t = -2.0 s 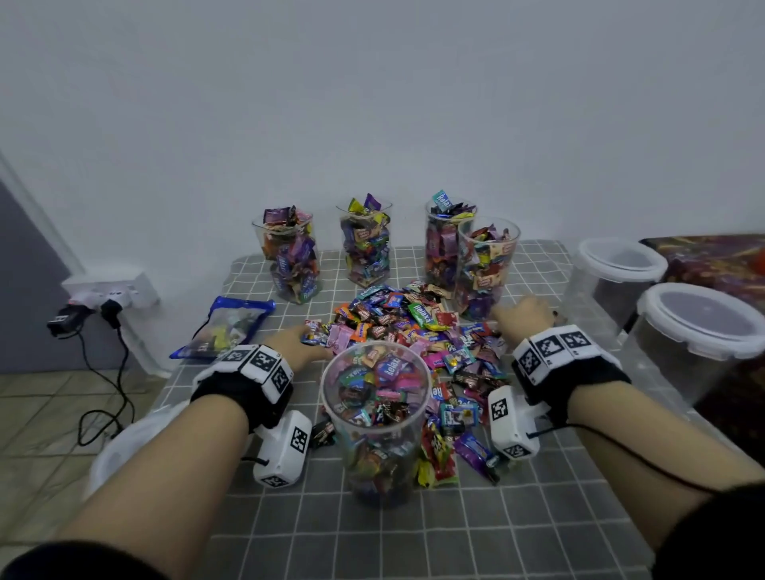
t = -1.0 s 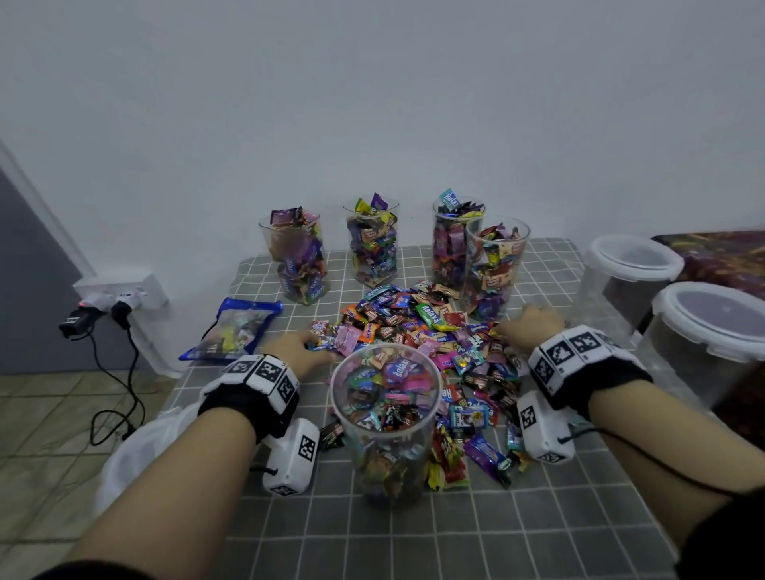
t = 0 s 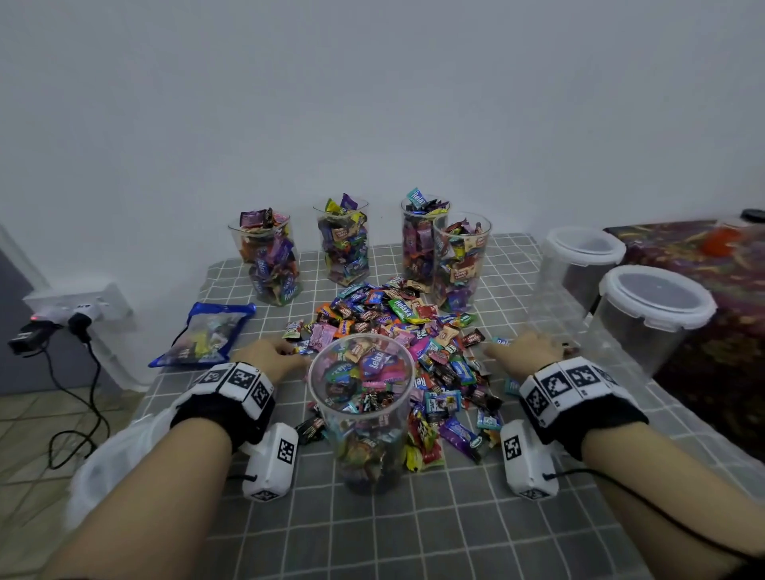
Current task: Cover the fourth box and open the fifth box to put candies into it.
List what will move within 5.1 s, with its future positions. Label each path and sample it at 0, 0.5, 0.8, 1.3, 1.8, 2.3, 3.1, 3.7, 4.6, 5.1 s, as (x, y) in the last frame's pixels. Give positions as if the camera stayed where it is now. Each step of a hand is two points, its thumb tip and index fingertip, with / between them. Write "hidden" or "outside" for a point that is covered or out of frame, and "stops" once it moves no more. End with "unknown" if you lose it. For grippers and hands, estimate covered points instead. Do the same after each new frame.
empty clear jar with white lid: (639, 326) (639, 326) (639, 326) (635, 335) (651, 335) (649, 339) (662, 336) stops
left hand: (311, 357)/(296, 356) (307, 358)/(294, 359) (305, 357)/(294, 359) (302, 359)/(293, 363) (302, 357)/(292, 362) (301, 360)/(291, 364) (300, 359)/(292, 365) (332, 362)/(307, 333) (346, 375)/(344, 376) (324, 314)/(325, 312)
right hand: (484, 347)/(531, 337) (493, 357)/(502, 348) (485, 349)/(504, 355) (559, 262)/(594, 235) (616, 284)/(665, 276) (603, 290)/(655, 269) (516, 359)/(533, 365) (446, 351)/(464, 335) (425, 356)/(415, 359) (412, 297)/(386, 296)

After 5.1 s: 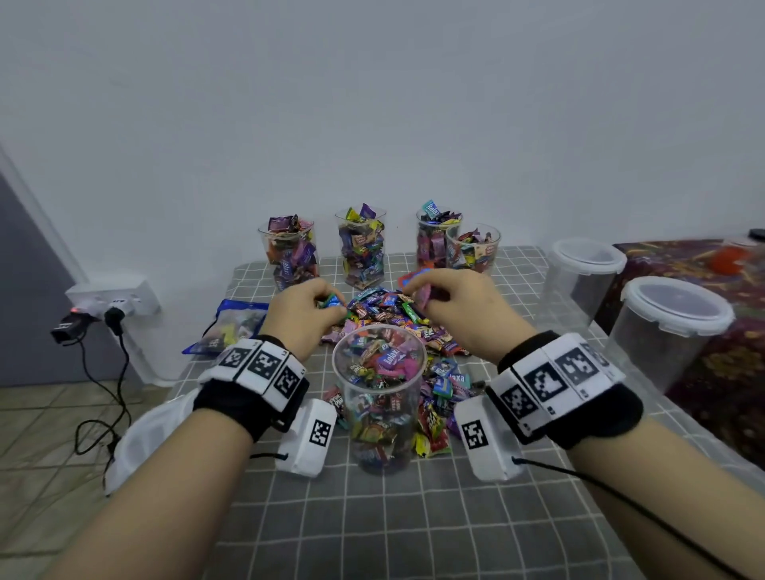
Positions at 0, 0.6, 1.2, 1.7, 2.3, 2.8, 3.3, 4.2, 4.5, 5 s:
handful of candies, pink and orange wrappers: (416, 288) (368, 347) hidden hidden hidden hidden hidden hidden hidden hidden
handful of candies with blue wrapper: (331, 301) (338, 296) (354, 290) (380, 338) hidden hidden hidden hidden hidden hidden
handful of candies, dark wrappers: hidden hidden hidden hidden hidden hidden hidden (443, 364) (446, 325) (388, 342)
left hand: (344, 309)/(345, 306) (353, 298)/(357, 294) (379, 295)/(381, 288) (401, 343)/(413, 330) (337, 318)/(344, 307) (334, 416)/(335, 396) (343, 390)/(344, 383) (353, 376)/(360, 362) (353, 365)/(360, 349) (352, 364)/(353, 353)
right hand: (425, 293)/(401, 293) (383, 357)/(357, 364) (373, 397)/(400, 302) (375, 392)/(384, 320) (473, 353)/(489, 335) (448, 439)/(457, 382) (431, 425)/(413, 368) (439, 365)/(431, 351) (433, 327)/(427, 310) (394, 349)/(364, 316)

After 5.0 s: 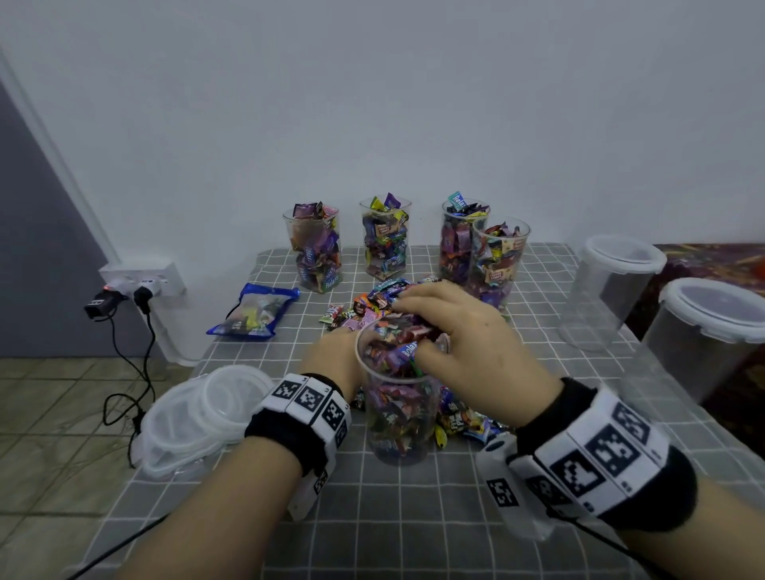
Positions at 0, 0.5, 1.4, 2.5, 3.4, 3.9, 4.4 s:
left hand: (371, 353)/(372, 342) (371, 353)/(373, 342) (366, 298)/(396, 268) (370, 301)/(396, 282) unknown
right hand: (418, 339)/(388, 304) (405, 352)/(395, 294) (396, 397)/(409, 327) (398, 402)/(410, 323) (450, 437)/(427, 359) (446, 415)/(429, 381) (466, 401)/(444, 387)

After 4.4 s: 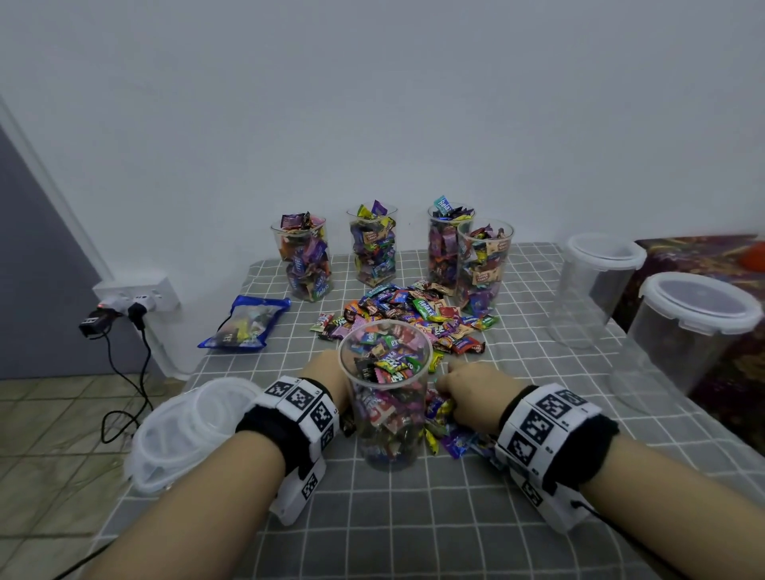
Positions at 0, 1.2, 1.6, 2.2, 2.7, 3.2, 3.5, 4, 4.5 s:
handful of candies, yellow and pink wrappers: (441, 392) (391, 334) (384, 363) hidden hidden hidden hidden hidden hidden
handful of candies, green and red wrappers: hidden (338, 353) (338, 352) (324, 296) (388, 340) (386, 352) stops
left hand: (348, 374)/(351, 379) (341, 354)/(345, 357) (343, 354)/(349, 355) (312, 287)/(325, 286) (377, 323)/(393, 315) (368, 323)/(388, 308) (326, 315)/(348, 302) (351, 407)/(349, 374) (341, 413)/(349, 395)
right hand: (455, 404)/(434, 390) (392, 340)/(394, 337) (389, 328)/(381, 320) (378, 401)/(394, 329) (380, 404)/(393, 331) (383, 403)/(394, 331) (415, 438)/(400, 333) (502, 464)/(457, 373) (479, 447)/(434, 390)

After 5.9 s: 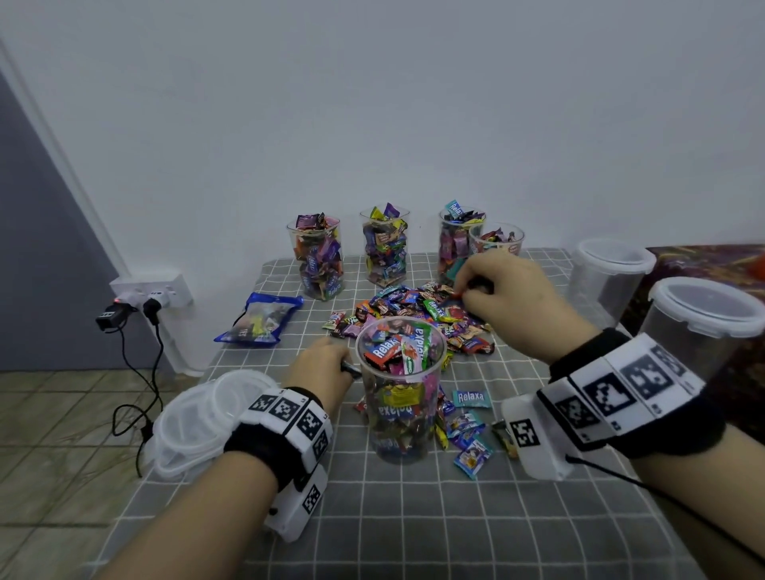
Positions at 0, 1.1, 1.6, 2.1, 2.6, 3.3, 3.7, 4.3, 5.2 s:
handful of candies, teal and brown wrappers: (464, 276) (400, 348) hidden hidden hidden hidden hidden hidden hidden
handful of candies, light blue wrappers: (350, 368) (334, 346) (380, 301) (408, 332) (412, 343) (401, 352) hidden hidden hidden
handful of candies, teal wrappers: hidden hidden hidden hidden hidden hidden (461, 423) (457, 419) (471, 382)
left hand: (354, 364)/(355, 356) (341, 341)/(337, 344) (389, 315)/(404, 307) (408, 314)/(419, 304) (411, 324)/(425, 319) (341, 322)/(356, 294) (363, 395)/(370, 370) (368, 391)/(364, 389) (366, 339)/(363, 328)
right hand: (466, 290)/(450, 291) (402, 397)/(408, 326) (394, 407)/(403, 329) (397, 407)/(402, 329) (395, 407)/(402, 329) (469, 420)/(456, 351) (472, 466)/(437, 377) (463, 429)/(442, 394) (475, 381)/(472, 381)

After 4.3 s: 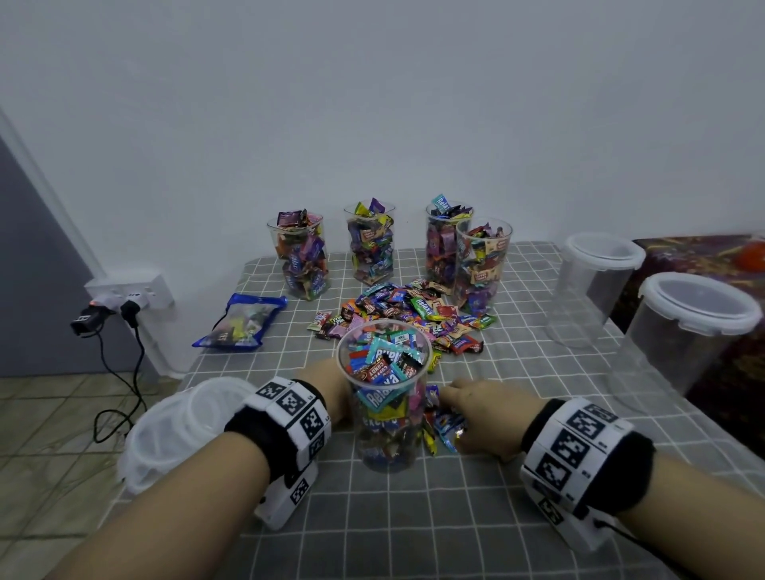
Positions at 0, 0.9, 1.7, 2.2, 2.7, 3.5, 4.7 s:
clear open jar of candies: (386, 396) (386, 396) (386, 396) (387, 395) (387, 396) (387, 395) (300, 321)
handful of candies, teal wrappers: (446, 422) (460, 385) (377, 327) (386, 348) (386, 348) hidden hidden
handful of candies, red and white wrappers: hidden (333, 337) (323, 302) (347, 305) (368, 325) hidden hidden
left hand: (354, 396)/(350, 394) (351, 343)/(347, 331) (342, 305)/(342, 296) (362, 311)/(362, 294) (370, 311)/(384, 297) (388, 326)/(384, 290) (325, 308)/(269, 271)
right hand: (452, 433)/(430, 396) (464, 384)/(461, 383) (370, 322)/(375, 310) (378, 406)/(393, 326) (379, 404)/(393, 330) (389, 413)/(400, 330) (484, 455)/(501, 407)

